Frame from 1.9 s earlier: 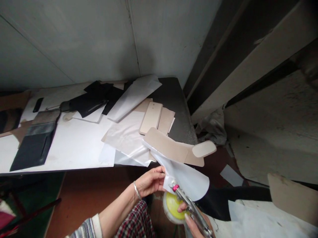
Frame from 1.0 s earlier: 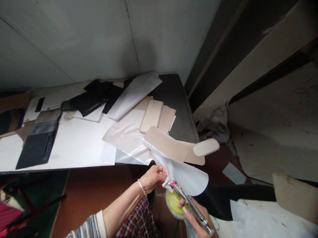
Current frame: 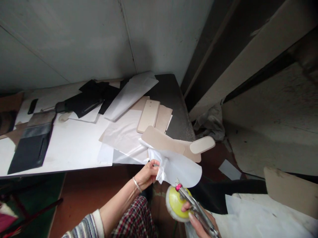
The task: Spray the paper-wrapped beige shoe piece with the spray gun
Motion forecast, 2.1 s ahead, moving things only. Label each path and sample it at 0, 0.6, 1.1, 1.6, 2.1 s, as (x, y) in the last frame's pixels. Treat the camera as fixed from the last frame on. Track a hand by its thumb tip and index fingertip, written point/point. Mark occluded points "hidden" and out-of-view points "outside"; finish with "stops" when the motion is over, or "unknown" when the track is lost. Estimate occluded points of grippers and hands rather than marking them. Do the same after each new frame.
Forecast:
spray gun with yellow-lidded cup: (179, 198) (179, 199) (184, 198) (191, 201) (185, 204)
white translucent paper sheet: (176, 169) (173, 174) (178, 173) (178, 171) (180, 176)
left hand: (163, 173)/(160, 167) (166, 178)/(167, 180) (171, 179)/(169, 180) (167, 173)/(165, 175) (174, 182)/(172, 183)

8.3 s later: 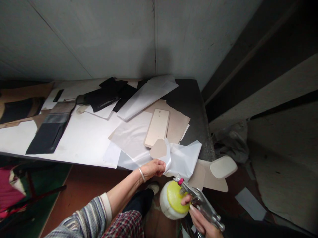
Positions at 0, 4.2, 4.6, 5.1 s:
spray gun with yellow-lidded cup: (185, 198) (190, 206) (184, 194) (181, 190)
left hand: (165, 172)/(163, 172) (168, 171)/(167, 175) (173, 174)/(174, 177) (173, 174)/(171, 175)
right hand: (193, 207)/(187, 202) (200, 214)/(193, 211) (192, 201)/(187, 198) (188, 195)/(183, 194)

